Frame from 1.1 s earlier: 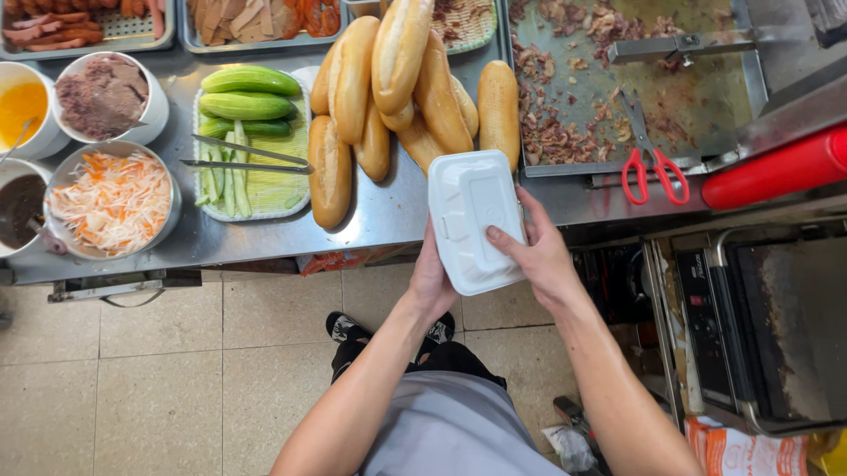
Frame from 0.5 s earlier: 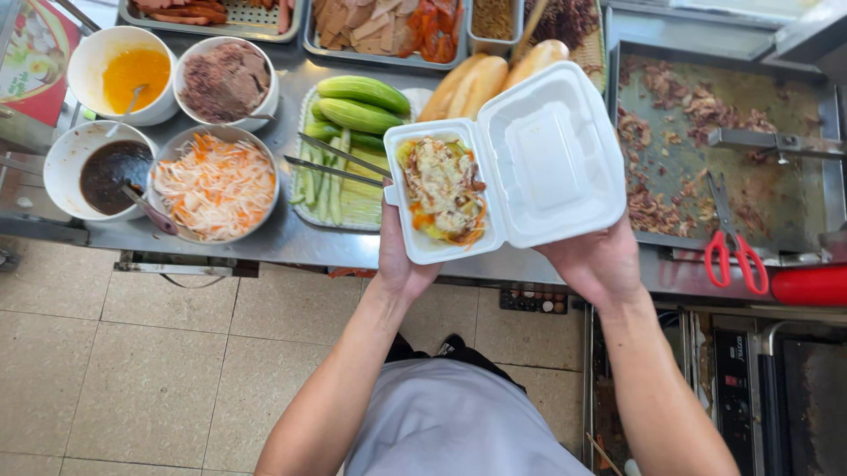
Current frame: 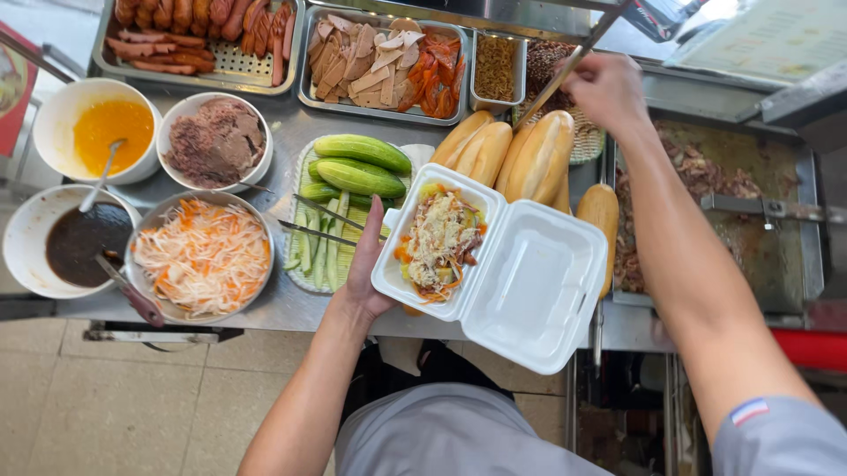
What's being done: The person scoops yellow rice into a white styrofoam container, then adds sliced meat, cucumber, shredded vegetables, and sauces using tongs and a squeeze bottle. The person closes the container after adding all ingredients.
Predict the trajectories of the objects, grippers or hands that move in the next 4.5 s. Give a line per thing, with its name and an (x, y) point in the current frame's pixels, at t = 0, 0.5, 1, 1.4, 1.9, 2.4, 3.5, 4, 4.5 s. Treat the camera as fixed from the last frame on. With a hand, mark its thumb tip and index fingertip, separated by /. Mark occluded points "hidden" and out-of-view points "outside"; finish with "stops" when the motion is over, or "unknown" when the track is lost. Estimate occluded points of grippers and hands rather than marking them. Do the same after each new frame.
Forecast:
white styrofoam clamshell container: (484, 262) (527, 224) (570, 229) (558, 246) (571, 246) (550, 298) (526, 311) (511, 326) (472, 299)
pinch of fried shallots: hidden hidden (502, 59) (519, 59) (549, 211) (515, 269) hidden hidden hidden
left hand: (373, 204)/(441, 210) (416, 176)/(475, 175) (461, 172)/(524, 179) (452, 191)/(506, 188) (469, 200)/(531, 193) (449, 252)/(506, 248) (492, 306)/(517, 284) (468, 315)/(500, 310) (476, 315)/(460, 305)
right hand: (561, 79)/(557, 73) (504, 84)/(492, 76) (508, 55)/(505, 41) (526, 62)/(526, 54) (573, 217)/(562, 197) (648, 274)/(638, 252) (535, 336)/(577, 271) (518, 344)/(533, 280) (490, 310)/(488, 269)

